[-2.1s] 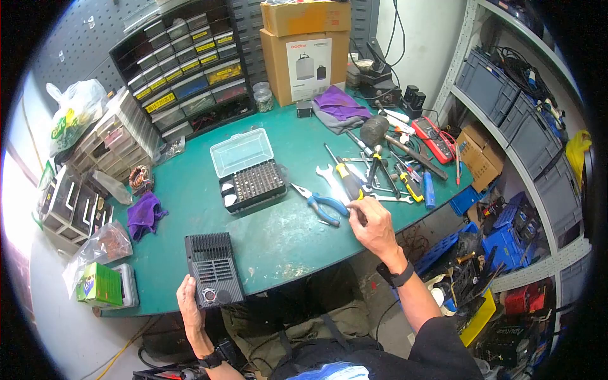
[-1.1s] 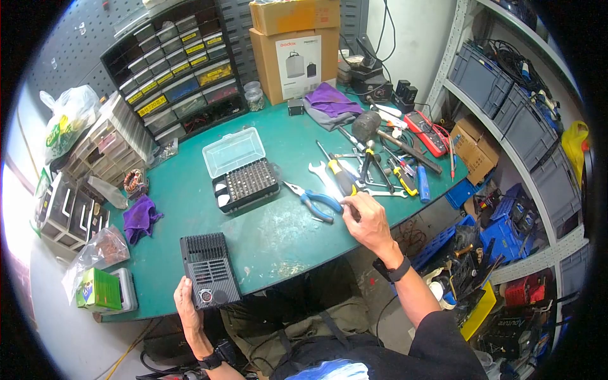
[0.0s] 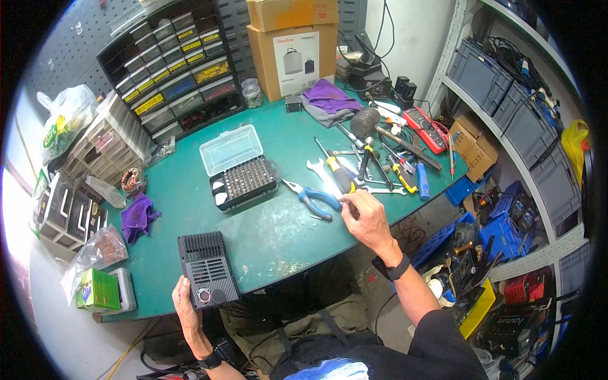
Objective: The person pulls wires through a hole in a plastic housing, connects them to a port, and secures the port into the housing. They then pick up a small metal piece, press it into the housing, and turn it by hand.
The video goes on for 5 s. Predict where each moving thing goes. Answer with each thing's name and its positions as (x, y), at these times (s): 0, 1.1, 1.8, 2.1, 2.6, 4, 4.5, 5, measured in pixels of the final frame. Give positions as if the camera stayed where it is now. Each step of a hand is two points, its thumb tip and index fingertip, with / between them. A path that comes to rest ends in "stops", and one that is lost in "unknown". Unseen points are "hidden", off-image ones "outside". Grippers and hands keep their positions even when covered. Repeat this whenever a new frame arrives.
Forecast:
black vented plastic housing with port and wires: (208, 269) (206, 268) (202, 266) (234, 257) (254, 254) (231, 259) (219, 265) (218, 269)
left hand: (182, 281)/(190, 274) (189, 277)/(199, 275) (190, 287)/(199, 279) (243, 298)/(237, 282) (272, 295)/(266, 282) (239, 285)/(242, 282) (223, 292)/(225, 283) (215, 296)/(214, 282)

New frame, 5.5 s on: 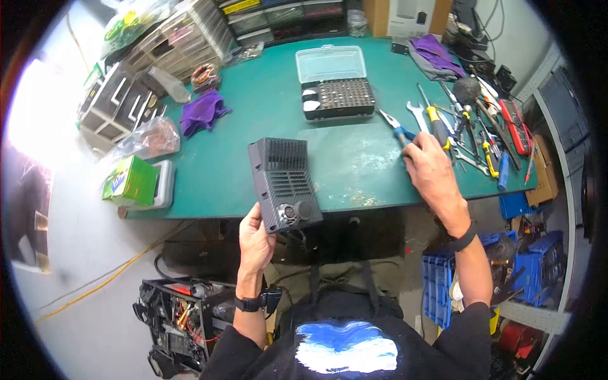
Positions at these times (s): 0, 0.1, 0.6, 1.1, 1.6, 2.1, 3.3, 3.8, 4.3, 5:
small metal screwdriver bit: hidden hidden hidden (387, 167) (336, 187) (327, 193) (299, 201) (297, 201) (302, 199) (302, 200)
left hand: (270, 212)/(273, 196) (270, 214)/(274, 198) (273, 213)/(277, 201) (279, 212)/(282, 199) (284, 212)/(284, 200) (283, 209)/(268, 197) (282, 210)/(266, 202) (282, 207)/(265, 204) (289, 207)/(270, 202) (288, 209)/(272, 205)
right hand: (409, 159)/(411, 154) (410, 158)/(411, 153) (410, 166)/(409, 161) (394, 169)/(388, 161) (344, 192)/(339, 181) (337, 198)/(332, 187) (305, 198)/(306, 198) (301, 199)/(303, 197) (305, 197)/(307, 198) (306, 200)/(309, 200)

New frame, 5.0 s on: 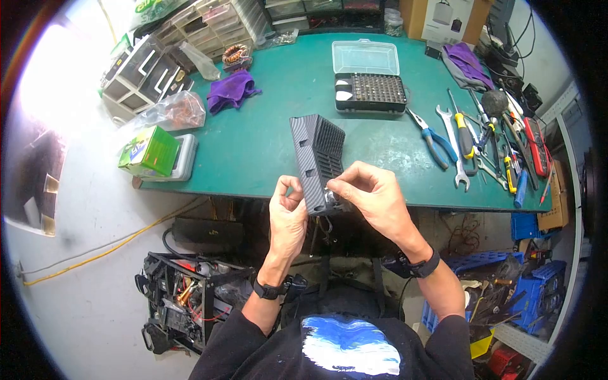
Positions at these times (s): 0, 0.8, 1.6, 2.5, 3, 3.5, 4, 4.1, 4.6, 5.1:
black vented plastic housing with port and wires: (317, 160) (317, 161) (318, 158) (353, 153) (352, 155) (352, 150) (361, 148) (363, 147) stops
left hand: (312, 194)/(296, 188) (315, 192)/(298, 186) (317, 201)/(298, 192) (372, 201)/(356, 187) (368, 203)/(358, 183) (369, 194)/(364, 180) (369, 190)/(365, 186) (367, 189)/(365, 186) (363, 188)/(365, 183) (362, 187)/(365, 184)
right hand: (333, 186)/(334, 187) (334, 186)/(335, 186) (342, 185)/(343, 187) (392, 172)/(388, 177) (395, 170)/(391, 175) (389, 173)/(388, 178) (386, 175)/(382, 180) stops

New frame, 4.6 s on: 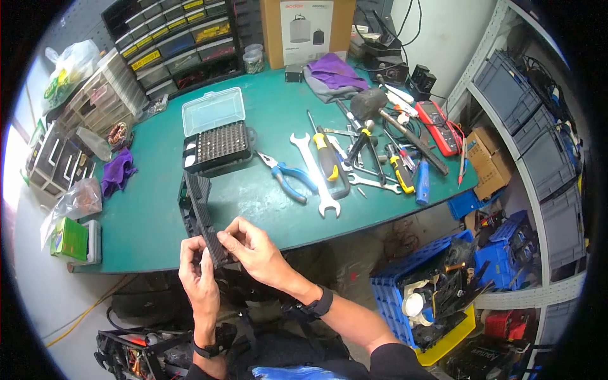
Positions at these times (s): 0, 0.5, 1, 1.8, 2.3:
black vented plastic housing with port and wires: (199, 215) (199, 214) (192, 218) (181, 221) (176, 227)
left hand: (208, 250)/(209, 246) (204, 251)/(209, 246) (200, 252)/(202, 248) (174, 258)/(179, 245) (166, 261)/(171, 248)
right hand: (220, 236)/(224, 242) (219, 237)/(222, 241) (219, 242)/(220, 243) (199, 251)/(195, 240) (188, 252)/(186, 248)

